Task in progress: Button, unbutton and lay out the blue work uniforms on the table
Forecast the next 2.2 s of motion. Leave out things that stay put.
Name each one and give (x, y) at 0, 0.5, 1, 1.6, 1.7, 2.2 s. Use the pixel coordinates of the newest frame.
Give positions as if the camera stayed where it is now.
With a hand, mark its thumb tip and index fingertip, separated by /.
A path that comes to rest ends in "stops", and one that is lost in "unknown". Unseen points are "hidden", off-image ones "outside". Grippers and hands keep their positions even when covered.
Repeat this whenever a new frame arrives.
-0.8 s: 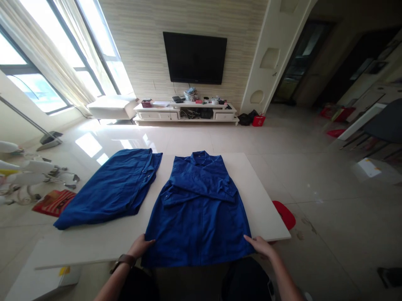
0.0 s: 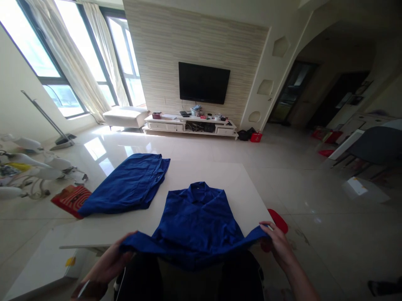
blue work jacket: (197, 224) (196, 207) (196, 211) (234, 194) (239, 193) (243, 182)
right hand: (260, 224)/(260, 223) (227, 220)/(226, 209) (218, 235)/(213, 220) (230, 210)/(237, 205) (232, 205)/(239, 202) (236, 189)/(244, 188)

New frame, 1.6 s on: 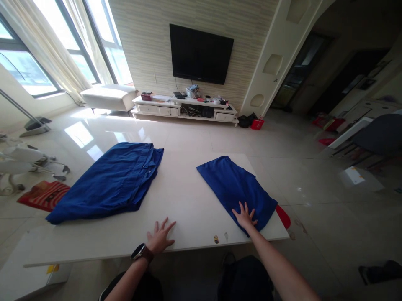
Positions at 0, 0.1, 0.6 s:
blue work jacket: (237, 191) (243, 189) (247, 176)
left hand: (172, 242)/(177, 222) (166, 248)/(172, 224) (165, 249)/(170, 221)
right hand: (233, 209)/(240, 202) (235, 203)/(243, 198) (239, 184)/(247, 182)

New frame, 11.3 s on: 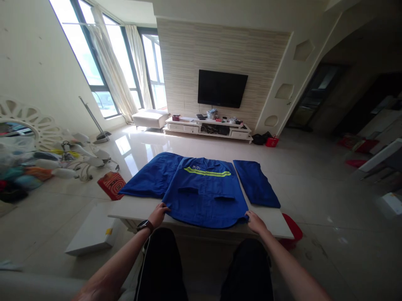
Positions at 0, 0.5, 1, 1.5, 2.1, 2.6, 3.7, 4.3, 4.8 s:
left hand: (162, 215)/(170, 213) (164, 230)/(169, 228) unknown

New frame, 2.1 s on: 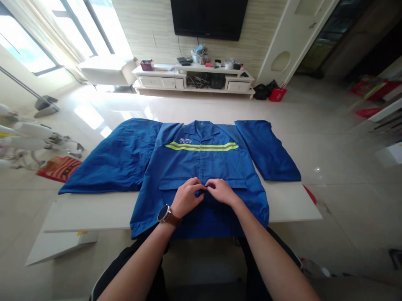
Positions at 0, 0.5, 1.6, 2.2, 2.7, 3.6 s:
right hand: (208, 187)/(204, 189) (202, 181)/(203, 186) (205, 183)/(205, 186) (204, 184)/(206, 188) (206, 184)/(208, 188) (206, 180)/(208, 185)

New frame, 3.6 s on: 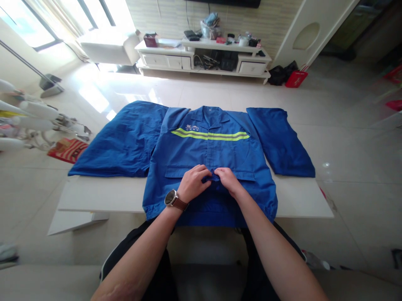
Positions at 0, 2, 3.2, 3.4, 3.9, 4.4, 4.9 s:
left hand: (209, 179)/(212, 178) (215, 185)/(212, 186) (207, 190)/(215, 185) (212, 189)/(218, 185) (219, 186)/(212, 181) (210, 185)/(214, 181) (211, 185)/(215, 182)
right hand: (215, 171)/(216, 176) (210, 183)/(216, 185) (208, 192)/(215, 185) (217, 188)/(218, 187) (223, 182)/(219, 184) (216, 183)/(215, 183) (218, 181)/(215, 181)

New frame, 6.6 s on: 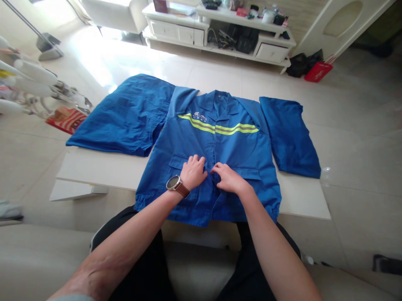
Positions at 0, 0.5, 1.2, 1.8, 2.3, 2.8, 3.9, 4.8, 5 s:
blue work jacket with yellow stripes: (214, 156) (213, 156) (211, 160) (212, 159) (213, 158) (214, 157) (214, 157) (214, 165) (214, 164)
left hand: (205, 173)/(205, 165) (199, 186)/(203, 171) (206, 179)/(204, 179) (216, 177)/(213, 173) (212, 176)/(215, 175) (213, 174)/(214, 175) (214, 177)/(217, 176) (203, 177)/(201, 177) (204, 180)/(209, 169)
right hand: (220, 183)/(211, 175) (220, 180)/(214, 180) (219, 182)/(217, 187) (219, 174)/(215, 176) (220, 171)/(219, 170) (219, 167)/(218, 169) (222, 165)/(219, 165) (216, 186)/(216, 183) (212, 185)/(216, 177)

